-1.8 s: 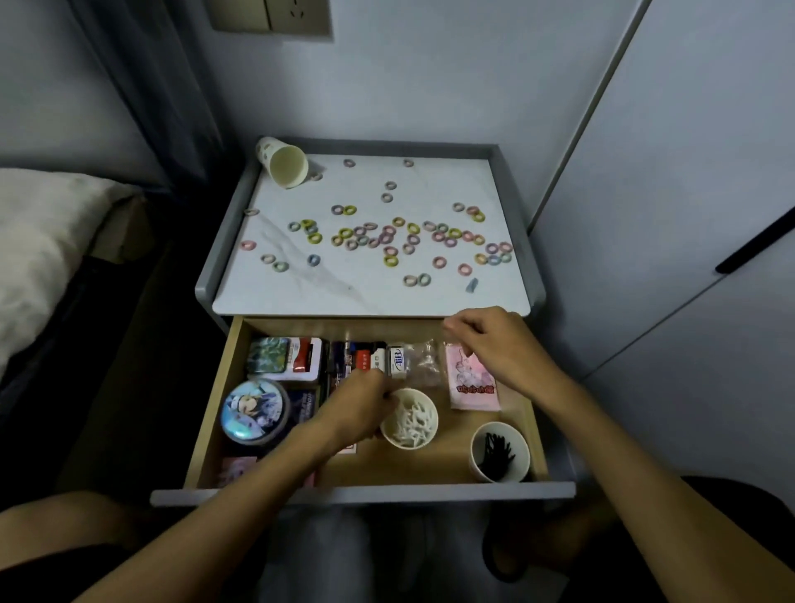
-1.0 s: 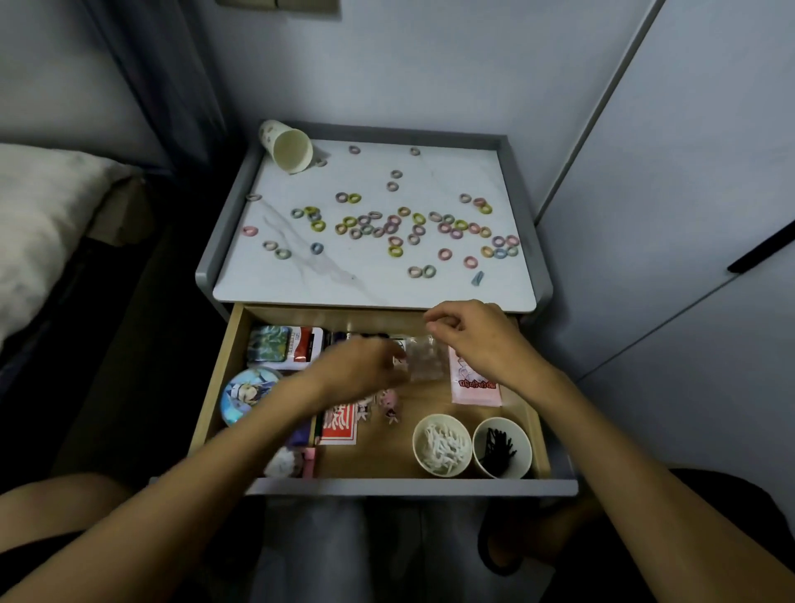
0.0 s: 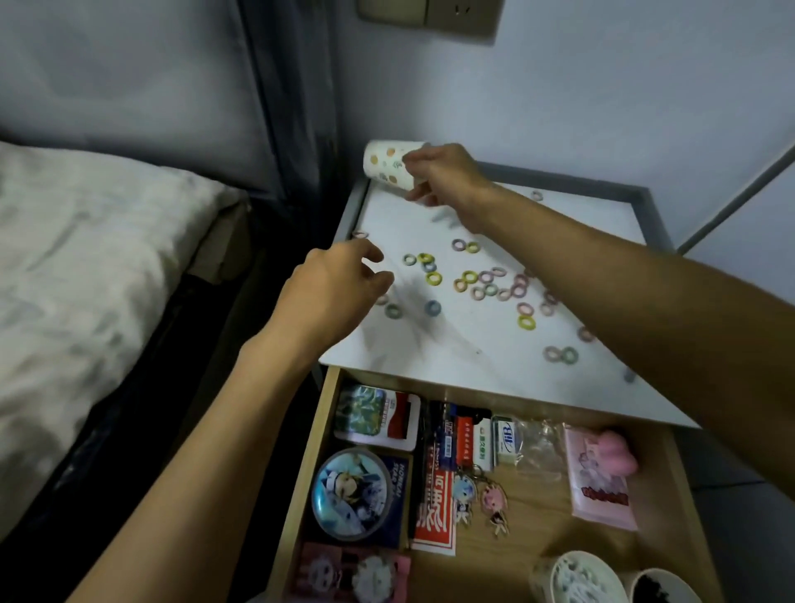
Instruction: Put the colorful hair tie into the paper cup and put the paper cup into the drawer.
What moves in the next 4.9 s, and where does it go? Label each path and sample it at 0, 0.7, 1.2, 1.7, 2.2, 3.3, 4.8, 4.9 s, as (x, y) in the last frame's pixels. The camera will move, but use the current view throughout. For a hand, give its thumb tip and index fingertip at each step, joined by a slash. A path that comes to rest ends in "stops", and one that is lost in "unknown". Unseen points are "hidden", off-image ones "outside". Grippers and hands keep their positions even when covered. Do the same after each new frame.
patterned white paper cup: (393, 164) (532, 348) (531, 357) (532, 356) (531, 340) (521, 341) stops
left hand: (390, 268)/(381, 251) (555, 390)/(539, 290) (549, 396)/(543, 297) (552, 397)/(540, 298) (546, 385)/(532, 284) (552, 387)/(522, 285) (546, 385)/(518, 283) (547, 382)/(517, 279)
right hand: (412, 168)/(404, 162) (644, 314)/(639, 308) (634, 321)/(634, 320) (625, 304)/(622, 296) (558, 318)/(551, 298) (580, 341)/(577, 329) (626, 306)/(639, 281) (627, 301)/(628, 281)

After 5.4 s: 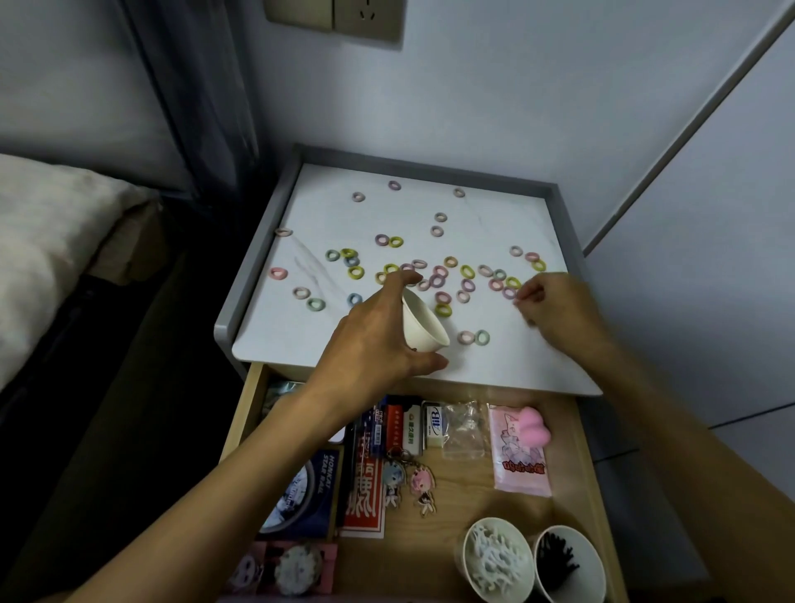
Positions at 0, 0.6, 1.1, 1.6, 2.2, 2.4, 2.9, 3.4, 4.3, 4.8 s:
patterned white paper cup: (422, 323) (422, 315) (411, 304) (418, 310) (416, 313) (413, 305) stops
left hand: (448, 362)/(422, 271) (449, 353)/(418, 262) (439, 340)/(407, 251) (445, 347)/(415, 257) (447, 342)/(414, 257) (444, 340)/(405, 251) (442, 340)/(404, 251) (441, 336)/(400, 248) (444, 336)/(404, 249) (444, 340)/(405, 254)
right hand: (516, 299)/(517, 299) (474, 263)/(461, 255) (506, 266)/(501, 258) (500, 267)/(496, 267) (414, 306)/(393, 285) (453, 262)/(440, 252) (483, 285)/(478, 281) (426, 274)/(418, 261) (453, 349)/(450, 340) (465, 296)/(459, 290)

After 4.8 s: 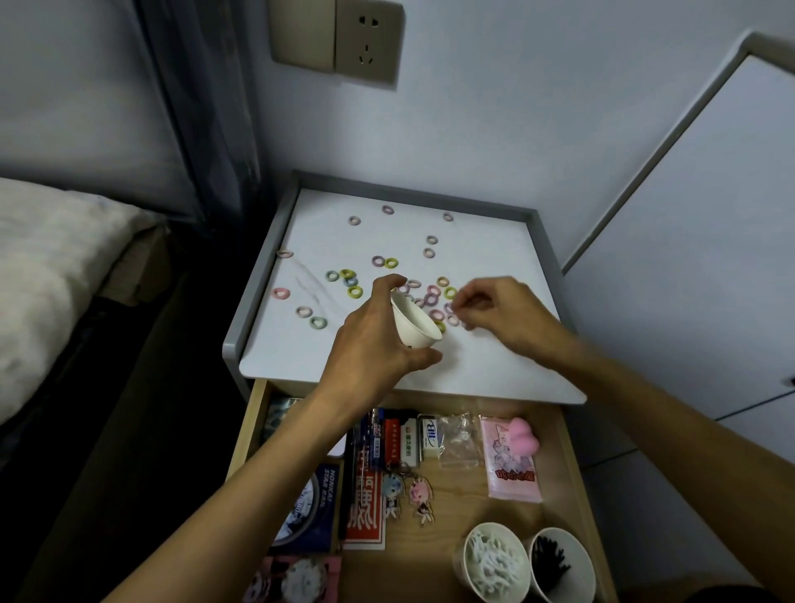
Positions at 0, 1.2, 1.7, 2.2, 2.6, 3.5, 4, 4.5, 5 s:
patterned white paper cup: (414, 321) (394, 308) (377, 295) (344, 271) (354, 273) (359, 280) (364, 285) (367, 286) (358, 282)
left hand: (443, 354)/(405, 276) (423, 337)/(382, 259) (406, 322)/(358, 246) (379, 291)/(326, 224) (388, 296)/(339, 226) (392, 307)/(345, 235) (394, 310)/(350, 238) (398, 310)/(346, 233) (394, 308)/(339, 232)
right hand: (458, 314)/(452, 308) (434, 279)/(428, 272) (418, 252)/(402, 250) (415, 231)/(423, 220) (414, 273)/(408, 262) (415, 294)/(409, 298) (412, 264)/(402, 259) (399, 255)/(384, 251) (411, 314)/(406, 310)

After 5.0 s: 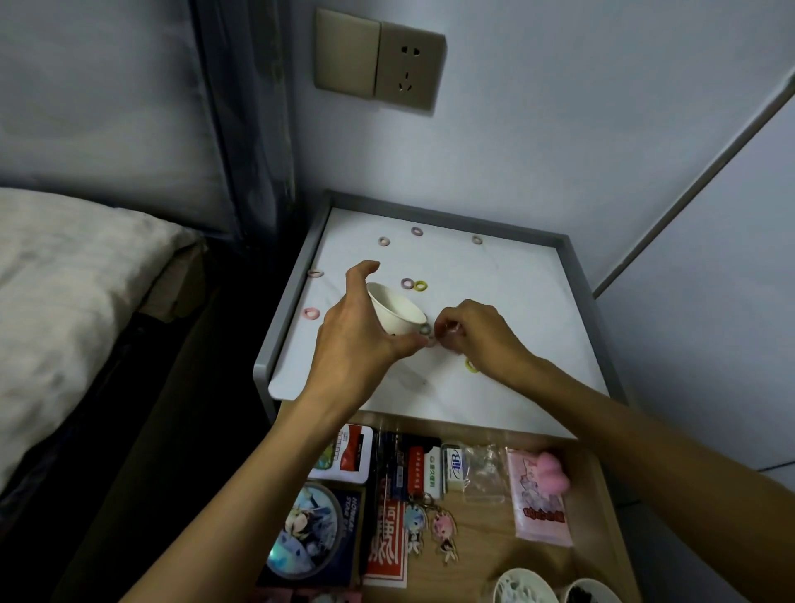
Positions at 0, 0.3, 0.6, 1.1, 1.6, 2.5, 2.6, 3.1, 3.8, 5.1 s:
patterned white paper cup: (395, 310) (396, 310) (398, 312) (408, 322) (385, 302) (368, 294) (369, 294) (359, 290) (376, 303) (329, 266)
left hand: (430, 338)/(378, 258) (432, 340)/(381, 260) (432, 341)/(382, 261) (439, 345)/(395, 268) (421, 328)/(369, 251) (403, 319)/(349, 243) (404, 319)/(350, 244) (395, 315)/(341, 239) (410, 330)/(361, 249) (366, 286)/(312, 218)
right hand: (441, 340)/(436, 336) (454, 339)/(440, 341) (456, 335)/(443, 336) (406, 313)/(390, 302) (464, 377)/(469, 342) (412, 339)/(409, 330) (419, 335)/(411, 332) (409, 341)/(402, 334) (373, 296)/(357, 284) (374, 250)/(373, 246)

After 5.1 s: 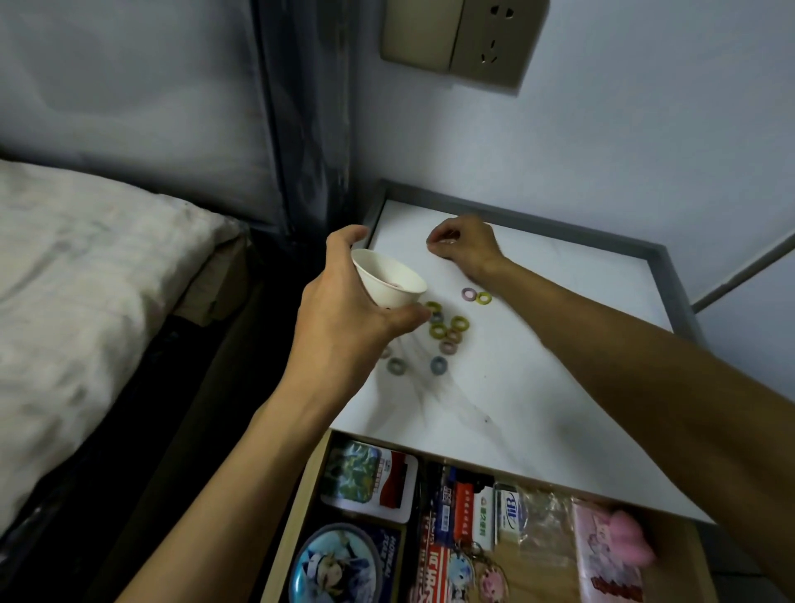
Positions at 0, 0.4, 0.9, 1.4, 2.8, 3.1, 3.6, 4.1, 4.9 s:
patterned white paper cup: (389, 280) (396, 287) (404, 309) (365, 274) (414, 297) (405, 289) (386, 286) (394, 296) (351, 275)
yellow hair tie: (483, 297) (483, 297) (483, 297) (483, 297) (483, 297) (483, 297) (491, 311) (501, 328) hidden
left hand: (433, 308)/(372, 219) (441, 318)/(378, 227) (447, 335)/(397, 242) (413, 305)/(345, 216) (459, 332)/(397, 232) (450, 323)/(384, 227) (431, 316)/(368, 226) (438, 329)/(378, 235) (399, 315)/(333, 222)
right hand: (432, 251)/(431, 247) (467, 271)/(453, 267) (400, 304)/(378, 286) (447, 335)/(439, 308) (525, 271)/(506, 268) (525, 325)/(550, 321) (459, 293)/(466, 294) (487, 317)/(483, 311) (436, 305)/(429, 291)

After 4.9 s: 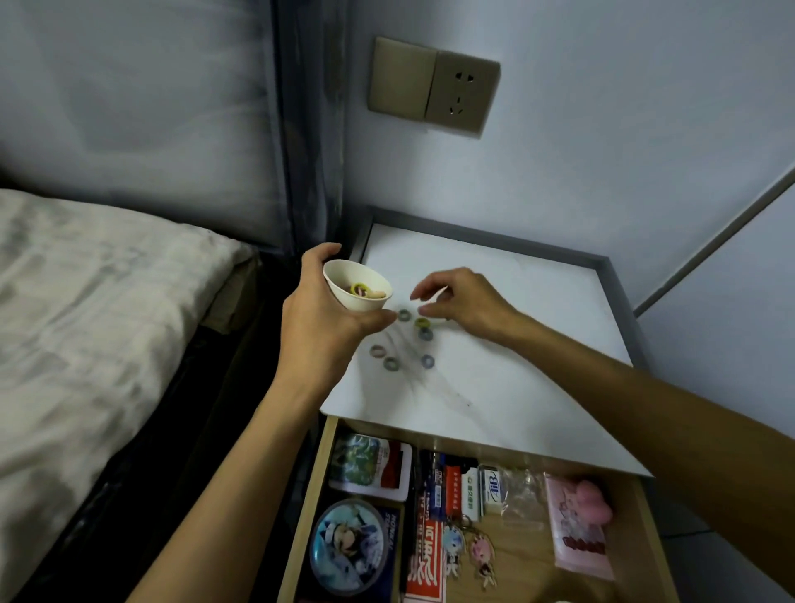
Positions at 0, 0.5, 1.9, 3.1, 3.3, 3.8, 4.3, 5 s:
patterned white paper cup: (356, 286) (348, 282) (308, 272) (314, 278) (322, 282) (346, 284) (337, 280) (341, 286)
left hand: (395, 316)/(341, 246) (386, 309)/(331, 243) (357, 296)/(289, 230) (354, 302)/(295, 236) (362, 308)/(305, 239) (385, 314)/(330, 238) (377, 308)/(318, 237) (379, 314)/(324, 242)
right hand: (421, 310)/(415, 299) (418, 334)/(417, 332) (380, 282)/(377, 276) (389, 332)/(381, 336) (393, 293)/(384, 288) (377, 248)/(361, 243) (411, 358)/(413, 341) (421, 347)/(411, 346)

